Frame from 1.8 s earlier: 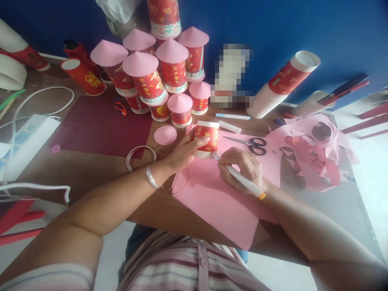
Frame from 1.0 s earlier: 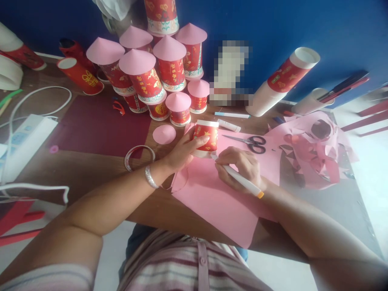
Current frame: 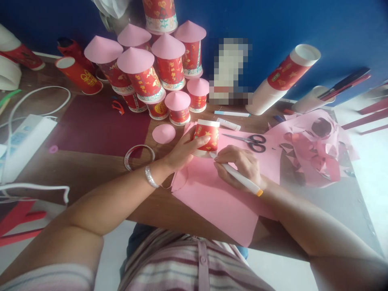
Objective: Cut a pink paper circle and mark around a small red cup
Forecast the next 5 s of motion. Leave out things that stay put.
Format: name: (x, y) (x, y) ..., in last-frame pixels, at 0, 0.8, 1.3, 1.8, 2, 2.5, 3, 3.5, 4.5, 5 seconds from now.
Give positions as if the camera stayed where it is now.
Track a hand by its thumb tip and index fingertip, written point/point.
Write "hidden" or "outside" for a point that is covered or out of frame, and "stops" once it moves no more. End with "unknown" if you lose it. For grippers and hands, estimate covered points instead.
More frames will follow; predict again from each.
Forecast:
right hand: (217, 160)/(216, 166) (218, 158)/(217, 162) (219, 158)/(217, 161) (219, 157)/(219, 162) (219, 157)/(219, 162) (219, 157)/(219, 162) (220, 157)/(220, 162) stops

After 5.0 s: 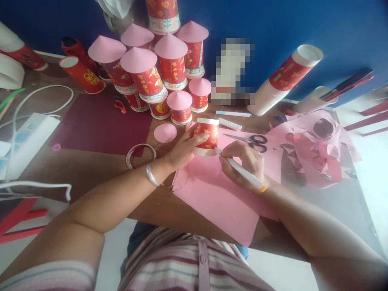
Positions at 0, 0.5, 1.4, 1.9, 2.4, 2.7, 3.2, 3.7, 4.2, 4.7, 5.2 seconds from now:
white marker with orange end: (244, 171) (244, 172) (244, 172) (243, 174) (243, 175) (242, 174) (243, 174) (242, 174) (243, 176) (245, 169) (255, 164)
right hand: (223, 154)/(222, 159) (223, 154)/(221, 159) (224, 154)/(223, 160) (222, 156)/(222, 163) (222, 156)/(222, 163) (222, 156)/(221, 163) (221, 157)/(220, 163) (221, 157)/(220, 163) (221, 159)/(219, 165) (219, 159)/(222, 165) (228, 157)/(232, 162)

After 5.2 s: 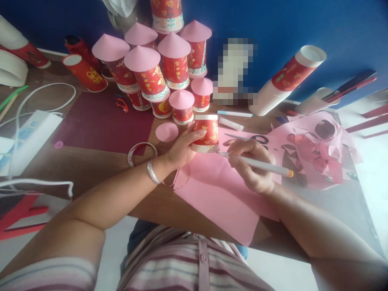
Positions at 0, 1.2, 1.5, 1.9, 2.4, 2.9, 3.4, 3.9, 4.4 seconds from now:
small red paper cup: (206, 133) (206, 139) (206, 139) (205, 139) (206, 140) (206, 140) (206, 141) (204, 139) (203, 138)
white marker with orange end: (257, 163) (247, 170) (249, 171) (245, 174) (244, 177) (243, 177) (243, 177) (245, 178) (242, 181)
left hand: (208, 127)/(211, 128) (213, 131)/(212, 129) (215, 135)/(213, 132) (213, 134)/(212, 134) (216, 135)/(210, 132) (217, 136)/(212, 132) (217, 137)/(211, 132) (211, 135)/(211, 134) (212, 131)/(210, 132)
right hand: (230, 156)/(233, 162) (222, 164)/(221, 168) (223, 164)/(223, 166) (222, 161)/(220, 167) (221, 162)/(218, 168) (220, 162)/(218, 168) (221, 161)/(218, 168) (221, 165)/(220, 170) (218, 167)/(218, 174)

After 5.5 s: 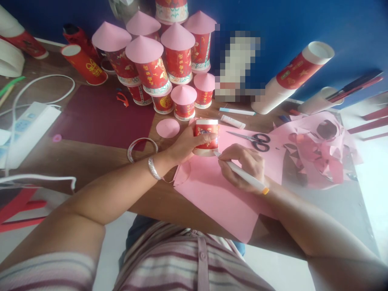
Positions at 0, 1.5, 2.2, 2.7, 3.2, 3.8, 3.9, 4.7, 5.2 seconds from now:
left hand: (222, 134)/(213, 130) (215, 128)/(214, 122) (212, 128)/(214, 126) (213, 129)/(214, 128) (217, 129)/(212, 127) stops

